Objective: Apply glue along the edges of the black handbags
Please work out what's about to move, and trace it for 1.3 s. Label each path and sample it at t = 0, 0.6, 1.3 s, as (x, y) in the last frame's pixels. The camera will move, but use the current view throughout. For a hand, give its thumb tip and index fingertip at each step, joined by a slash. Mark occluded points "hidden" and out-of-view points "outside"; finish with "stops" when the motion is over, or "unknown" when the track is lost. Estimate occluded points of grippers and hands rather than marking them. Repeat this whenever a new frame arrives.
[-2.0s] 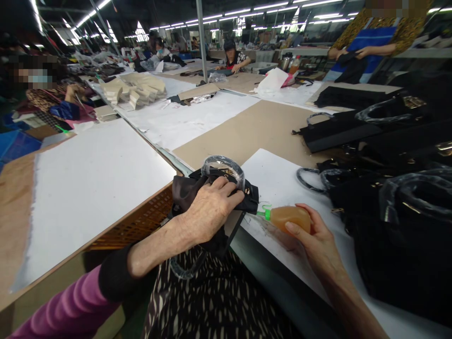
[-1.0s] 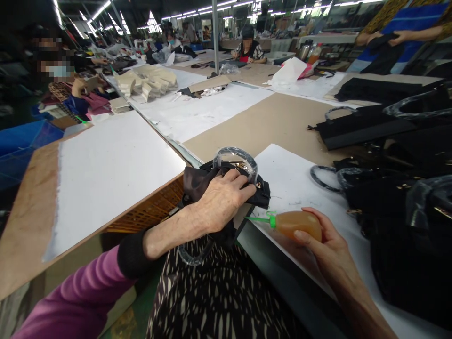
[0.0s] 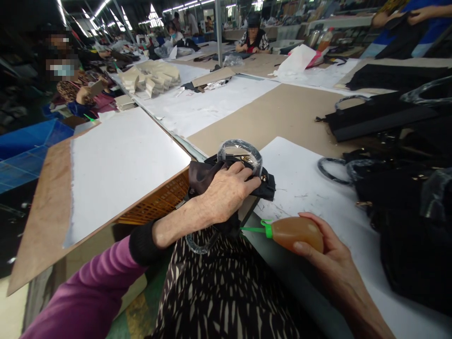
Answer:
amber glue bottle with green nozzle: (297, 234) (303, 243) (303, 248)
right hand: (295, 239)/(301, 216) (301, 245)/(306, 225) (303, 248)/(307, 231)

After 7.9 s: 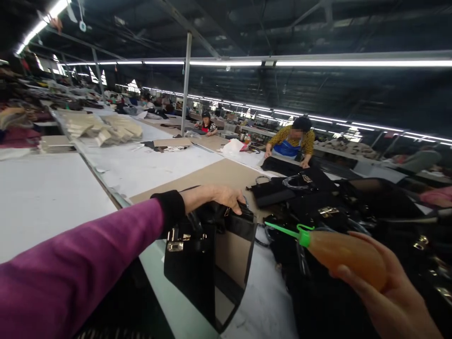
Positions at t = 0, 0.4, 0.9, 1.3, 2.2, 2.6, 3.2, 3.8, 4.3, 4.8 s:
black handbag with wrapped ring handles: (210, 254) (211, 257) (213, 259) (213, 258) (214, 260) (215, 261) (214, 260) (214, 262) (211, 262) (190, 228)
amber glue bottle with green nozzle: (345, 257) (319, 244) (315, 257) (318, 253) (316, 271) (316, 291) (311, 319) outside outside (279, 279)
left hand: (238, 215)/(240, 216) (240, 217)/(244, 220) (242, 218)/(246, 220) (243, 219)/(246, 221) (243, 221)/(248, 223) (243, 224)/(250, 224) (243, 225)/(250, 225) (243, 226)/(249, 225) (238, 224)/(244, 225) (213, 207)/(215, 206)
right hand: (338, 261)/(347, 233) (316, 256)/(329, 223) (326, 273)/(317, 243) (325, 266)/(322, 236) (315, 287)/(322, 249) (312, 304)/(319, 264) (312, 337)/(311, 288) outside/(311, 308) outside/(303, 312) (277, 281)/(283, 261)

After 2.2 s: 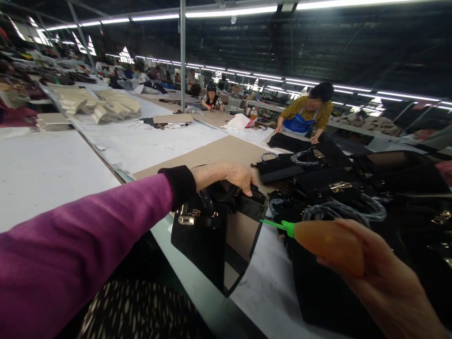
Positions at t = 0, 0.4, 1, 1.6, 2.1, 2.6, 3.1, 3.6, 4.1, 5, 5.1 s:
black handbag with wrapped ring handles: (218, 231) (218, 231) (218, 231) (218, 233) (214, 233) (190, 201) (181, 223) (180, 229) (177, 238) (177, 242) (178, 243)
amber glue bottle with green nozzle: (327, 244) (324, 262) (316, 286) (312, 303) (303, 314) (283, 249) (264, 241) (259, 246) (257, 252) (256, 262) (257, 265)
left hand: (248, 195)/(253, 197) (248, 197)/(254, 198) (248, 198)/(254, 199) (247, 199)/(253, 199) (242, 197)/(248, 199) (215, 179)/(217, 179) (208, 222)/(220, 205) (207, 230)/(219, 212) (201, 244)/(214, 224) (199, 247)/(211, 230) (199, 249)/(212, 232)
right hand: (325, 259)/(335, 223) (318, 274)/(329, 237) (316, 301)/(318, 259) (311, 320)/(316, 276) (302, 330)/(307, 279) (281, 251)/(288, 232) (258, 245)/(274, 226) (255, 251)/(267, 231) (254, 256)/(264, 236) (254, 265)/(260, 247) (255, 269)/(261, 248)

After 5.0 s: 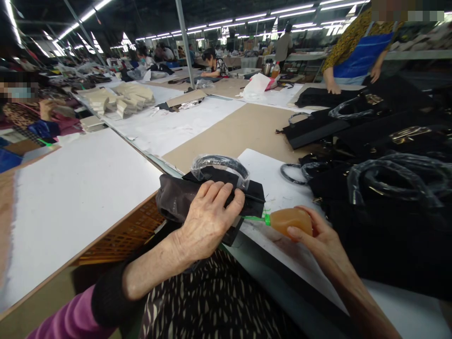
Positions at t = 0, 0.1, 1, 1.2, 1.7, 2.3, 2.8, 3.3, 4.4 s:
black handbag with wrapped ring handles: (210, 204) (210, 204) (210, 204) (211, 204) (212, 205) (212, 204) (213, 204) (213, 203) (211, 193)
amber glue bottle with green nozzle: (290, 222) (291, 225) (291, 231) (290, 237) (291, 240) (290, 249) (289, 252) (287, 249) (291, 221)
left hand: (231, 208)/(241, 193) (231, 209)/(241, 195) (230, 210)/(242, 194) (230, 211)/(242, 196) (231, 211)/(243, 196) (231, 212)/(243, 197) (232, 212)/(242, 197) (233, 209)/(244, 194) (233, 194)/(243, 176)
right hand: (289, 224)/(294, 210) (290, 228)/(295, 210) (290, 233)/(296, 216) (290, 241)/(294, 223) (289, 244)/(295, 224) (289, 251)/(292, 233) (289, 250)/(287, 237) (285, 251)/(291, 232) (285, 222)/(301, 208)

